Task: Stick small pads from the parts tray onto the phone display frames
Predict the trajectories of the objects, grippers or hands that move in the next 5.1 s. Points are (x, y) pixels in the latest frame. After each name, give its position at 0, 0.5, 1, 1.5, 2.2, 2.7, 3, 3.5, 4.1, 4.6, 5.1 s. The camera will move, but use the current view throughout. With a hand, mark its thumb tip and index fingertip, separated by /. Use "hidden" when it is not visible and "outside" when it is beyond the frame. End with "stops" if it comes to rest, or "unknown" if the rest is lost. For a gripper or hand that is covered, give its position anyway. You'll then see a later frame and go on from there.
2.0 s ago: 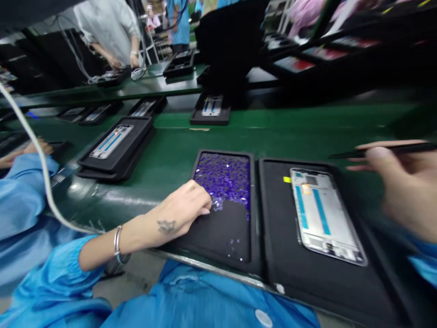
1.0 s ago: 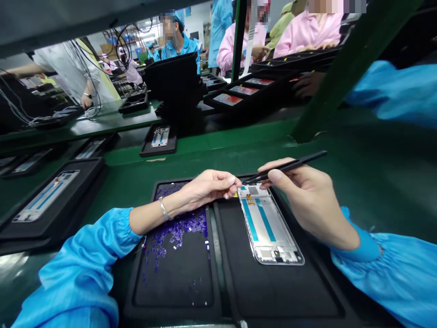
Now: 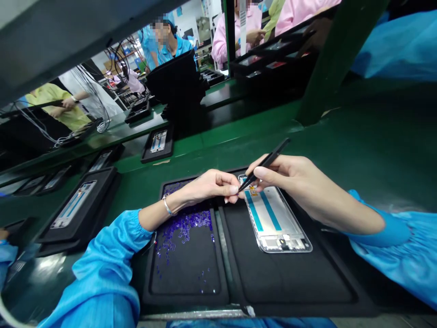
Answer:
black tweezers: (264, 164) (265, 164) (265, 165) (294, 137) (264, 162) (265, 167) (263, 168) (262, 165) (262, 163) (262, 163) (265, 161)
left hand: (244, 191)/(241, 196) (244, 189)/(241, 196) (244, 190)/(240, 195) (260, 217)/(254, 214) (247, 252)/(249, 263) (253, 254)/(256, 262) (262, 255)/(259, 262) (251, 247)/(250, 258) (249, 247)/(249, 259) (253, 251)/(250, 259) (252, 253)/(251, 261)
right hand: (250, 171)/(248, 173) (250, 172)/(246, 175) (251, 171)/(247, 174) (272, 143)/(269, 147) (250, 168)/(251, 169) (252, 173)/(251, 177) (252, 174)/(249, 175) (251, 172)/(249, 172) (250, 169)/(251, 171) (249, 170)/(250, 170) (252, 167)/(253, 168)

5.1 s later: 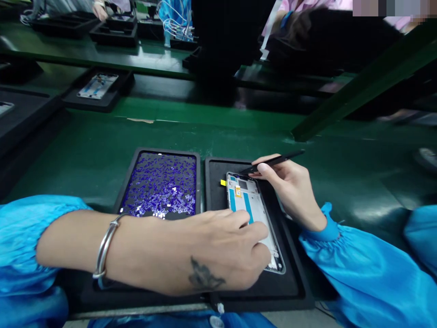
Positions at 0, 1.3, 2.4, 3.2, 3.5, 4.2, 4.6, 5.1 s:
black tweezers: (272, 162) (267, 162) (267, 162) (315, 180) (308, 187) (306, 168) (291, 161) (286, 161)
left hand: (238, 255)/(232, 261) (237, 259)/(230, 261) (236, 260)/(230, 262) (246, 168)/(242, 174) (245, 178)/(247, 182) (256, 177)/(246, 182) stops
right hand: (257, 164)/(253, 164) (253, 163)/(249, 166) (252, 164)/(249, 167) (276, 179)/(273, 173) (271, 185)/(268, 177) (282, 168)/(271, 167) (279, 162)/(267, 159) (278, 160)/(265, 160)

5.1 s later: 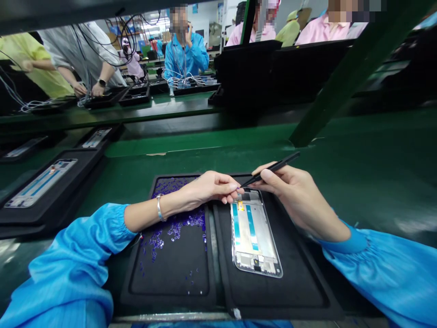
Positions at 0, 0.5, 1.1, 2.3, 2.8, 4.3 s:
black tweezers: (269, 170) (267, 172) (276, 166) (263, 175) (257, 179) (256, 175)
phone display frame with blue strips: (254, 231) (254, 231) (254, 231) (249, 225) (247, 224) (241, 221)
left hand: (247, 186)/(243, 193) (248, 187)/(243, 196) (253, 272)/(245, 263) (238, 257)/(238, 265) (239, 254)/(241, 266) (229, 264)/(238, 271)
right hand: (260, 171)/(255, 172) (258, 172)/(251, 174) (263, 167)/(260, 169) (249, 178)/(248, 178) (245, 182)/(243, 183) (244, 178)/(244, 178)

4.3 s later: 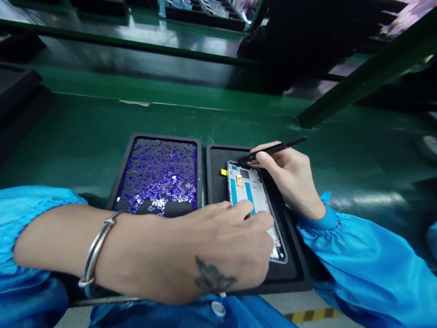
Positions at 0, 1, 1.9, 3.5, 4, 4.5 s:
black tweezers: (272, 150) (322, 135) (428, 139) (258, 144) (221, 157) (226, 157)
phone display frame with blue strips: (254, 209) (264, 213) (256, 103) (168, 63) stops
black foam phone tray: (253, 213) (251, 219) (252, 114) (170, 68) stops
left hand: (226, 251)/(237, 260) (247, 252)/(241, 241) (239, 143)/(241, 134) (129, 176)/(126, 173) (119, 150)/(119, 150) (120, 154)/(121, 153)
right hand: (256, 152)/(252, 152) (304, 134)/(292, 136) (399, 133)/(361, 128) (253, 141)/(253, 140) (211, 157)/(213, 149) (212, 157)/(216, 153)

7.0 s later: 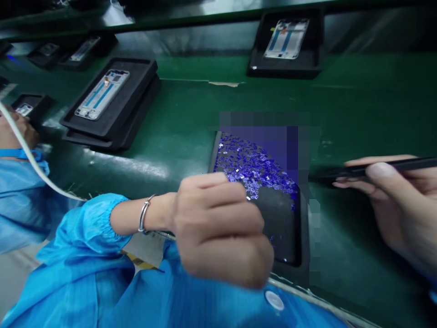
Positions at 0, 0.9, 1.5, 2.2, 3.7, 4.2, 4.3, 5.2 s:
black tweezers: (382, 169) (386, 204) (332, 229) (334, 200) (366, 216) (348, 221) (345, 226) (364, 215)
left hand: (265, 221)/(251, 232) (255, 175)/(277, 176) (255, 180)/(274, 182) (256, 181)/(269, 184) (254, 181)/(268, 186) (284, 265)/(276, 254) (282, 290)/(266, 276) (281, 284)/(267, 276)
right hand: (362, 164)/(352, 166) (321, 193)/(317, 180) (298, 217)/(288, 206) (298, 199)/(289, 194) (315, 203)/(312, 196) (306, 208)/(302, 200) (305, 212)/(302, 206) (312, 205)/(306, 197)

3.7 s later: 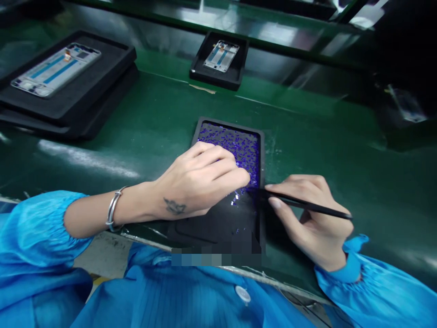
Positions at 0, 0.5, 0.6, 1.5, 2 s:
black tweezers: (300, 203) (290, 208) (288, 211) (300, 202) (303, 202)
left hand: (226, 176)/(237, 180) (246, 248)/(240, 240) (243, 269)/(231, 261) (243, 264)/(232, 260) (243, 268)/(233, 263)
right hand: (269, 195)/(268, 189) (263, 199)/(261, 193) (263, 203)/(261, 198) (268, 197)/(264, 190) (270, 197)/(267, 190)

